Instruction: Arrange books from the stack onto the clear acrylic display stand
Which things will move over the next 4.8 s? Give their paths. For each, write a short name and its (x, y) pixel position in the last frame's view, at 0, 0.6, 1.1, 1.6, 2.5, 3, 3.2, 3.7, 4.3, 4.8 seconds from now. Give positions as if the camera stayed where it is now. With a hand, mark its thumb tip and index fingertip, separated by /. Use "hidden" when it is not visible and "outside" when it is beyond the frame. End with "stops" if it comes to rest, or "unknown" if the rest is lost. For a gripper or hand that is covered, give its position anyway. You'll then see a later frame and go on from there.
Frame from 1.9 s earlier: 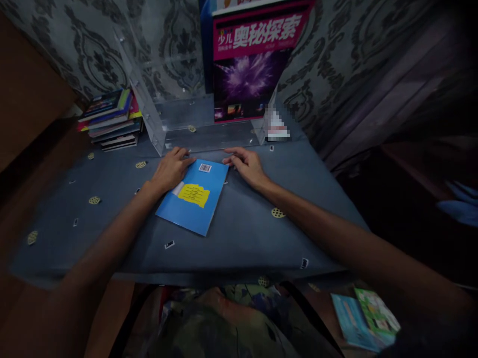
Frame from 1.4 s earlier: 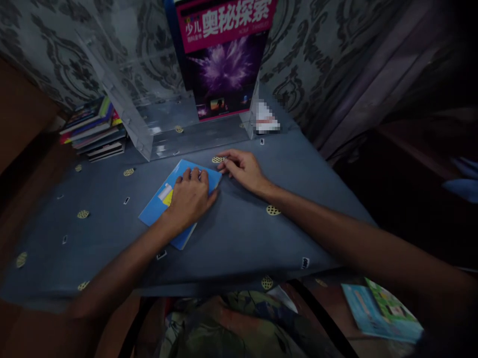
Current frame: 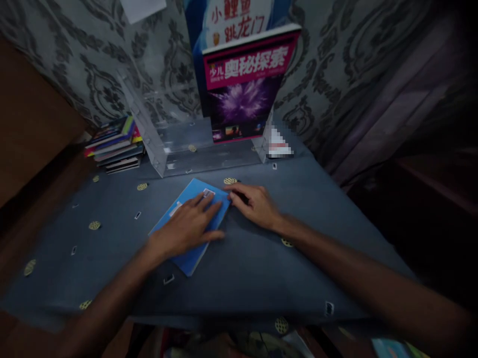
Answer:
blue paperback with a yellow heart: (191, 222) (199, 205) (204, 196) stops
left hand: (218, 232)/(220, 205) (211, 244)/(212, 207) (224, 232)/(221, 203) (225, 228)/(224, 212) (225, 227)/(221, 216) (225, 230)/(223, 212) (217, 212)/(222, 202) (222, 179)/(224, 169) (190, 181)/(193, 174) (188, 181)/(192, 174)
right hand: (230, 194)/(220, 190) (225, 178)/(216, 175) (220, 176)/(212, 170) (228, 194)/(216, 189) (232, 215)/(218, 215) (230, 220)/(216, 218) (229, 220)/(216, 219) (230, 219)/(217, 219) (212, 179)/(207, 173) (214, 183)/(208, 176)

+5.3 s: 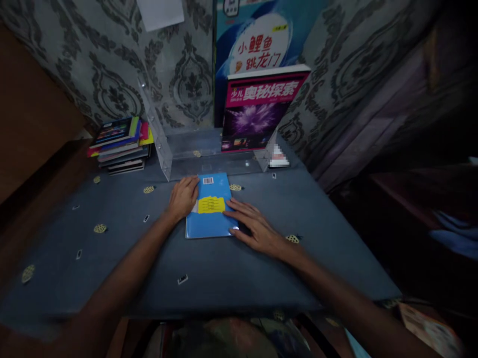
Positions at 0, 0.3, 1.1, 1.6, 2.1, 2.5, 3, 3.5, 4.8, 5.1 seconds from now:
blue paperback with a yellow heart: (211, 204) (211, 203) (214, 206) (214, 204) (212, 203) (211, 204) (211, 203) (214, 218) (228, 300) (227, 225)
left hand: (197, 186)/(201, 179) (201, 196)/(201, 181) (214, 273)/(219, 233) (233, 245)/(232, 220) (218, 201)/(215, 184) (215, 199)/(214, 181) (215, 206)/(216, 187) (215, 219)/(209, 199) (193, 285)/(220, 271) (173, 238)/(198, 216)
right hand: (229, 229)/(221, 213) (229, 235)/(222, 213) (238, 221)/(224, 208) (236, 224)/(224, 210) (233, 213)/(224, 200) (213, 197)/(214, 179) (212, 207)/(212, 185) (217, 227)/(215, 200) (267, 318)/(241, 281) (256, 231)/(248, 228)

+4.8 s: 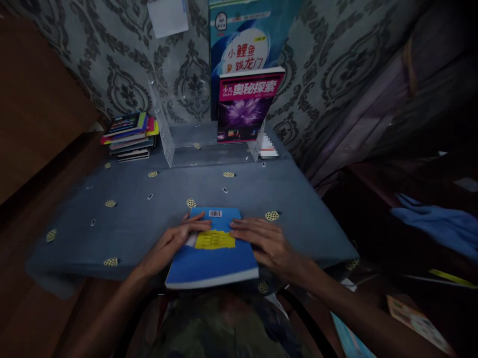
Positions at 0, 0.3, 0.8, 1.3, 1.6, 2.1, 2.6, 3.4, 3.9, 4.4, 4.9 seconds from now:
blue paperback with a yellow heart: (214, 244) (216, 190) (213, 182) (215, 187) (215, 188) (216, 187) (215, 188) (214, 188) (206, 189) stops
left hand: (187, 228)/(210, 228) (173, 193)/(194, 186) (193, 177)/(196, 177) (201, 175)/(202, 170) (202, 174)/(202, 167) (202, 175)/(202, 167) (203, 172)/(202, 167) (222, 173)/(227, 167) (225, 177)/(228, 170) (228, 177)/(223, 170) (226, 173)/(223, 171)
right hand: (242, 254)/(226, 233) (238, 193)/(233, 195) (226, 174)/(227, 178) (215, 176)/(207, 174) (206, 175)/(202, 168) (223, 172)/(219, 164) (223, 171)/(218, 164) (230, 175)/(223, 168) (231, 177)/(223, 172) (238, 170)/(233, 162) (238, 169)/(235, 157)

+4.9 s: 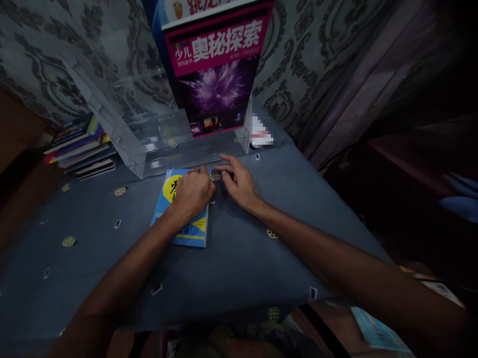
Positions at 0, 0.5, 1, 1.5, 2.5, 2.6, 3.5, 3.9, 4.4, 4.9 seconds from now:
blue paperback with a yellow heart: (184, 206) (185, 205) (188, 199) (187, 198) (186, 200) (186, 201) (186, 200) (189, 198) (189, 195) (188, 199)
left hand: (207, 179)/(204, 176) (211, 209)/(207, 186) (210, 235)/(207, 202) (210, 231)/(209, 212) (209, 228)/(210, 213) (208, 228)/(210, 213) (207, 181)/(206, 168) (189, 181)/(192, 171) (173, 183)/(176, 173) (171, 182)/(177, 173)
right hand: (222, 172)/(215, 155) (217, 181)/(205, 165) (210, 173)/(200, 164) (210, 187)/(202, 182) (221, 221)/(208, 223) (221, 221)/(209, 223) (224, 226)/(209, 230) (207, 199)/(197, 199) (198, 180)/(190, 173) (165, 242)/(155, 236)

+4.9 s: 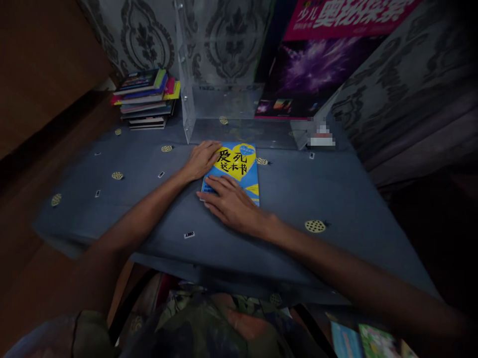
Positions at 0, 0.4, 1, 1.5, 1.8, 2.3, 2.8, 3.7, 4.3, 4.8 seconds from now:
blue paperback with a yellow heart: (232, 172) (231, 172) (231, 172) (231, 173) (231, 174) (231, 173) (233, 171) (233, 172) (225, 190) (223, 187)
left hand: (218, 153)/(223, 147) (218, 153)/(223, 147) (238, 150)/(242, 150) (247, 154)/(257, 149) (249, 156)/(257, 151) (247, 164)/(257, 160) (247, 179)/(260, 181) (248, 209)/(250, 178) (230, 230)/(236, 208) (247, 282)/(264, 247)
right hand: (205, 201)/(195, 194) (216, 212)/(205, 200) (255, 174)/(245, 165) (256, 173)/(245, 164) (257, 172)/(246, 165) (265, 170)/(254, 157) (267, 170)/(261, 151) (257, 170)/(244, 162) unknown

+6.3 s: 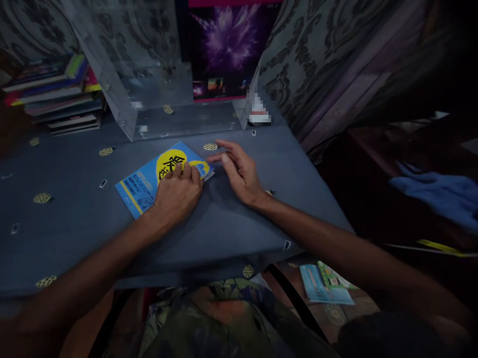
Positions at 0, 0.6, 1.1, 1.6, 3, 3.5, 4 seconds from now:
blue paperback with a yellow heart: (167, 182) (167, 182) (165, 183) (179, 173) (178, 164) stops
left hand: (201, 177)/(197, 173) (202, 180)/(195, 173) (171, 175)/(166, 161) (172, 163)/(164, 157) (203, 194)/(200, 177) (197, 156)/(200, 143) (170, 152)/(172, 138)
right hand: (220, 154)/(210, 141) (213, 167)/(200, 161) (202, 171)/(193, 165) (194, 149)/(187, 145) (201, 190)/(193, 163) (202, 199)/(192, 154) (204, 198)/(195, 155)

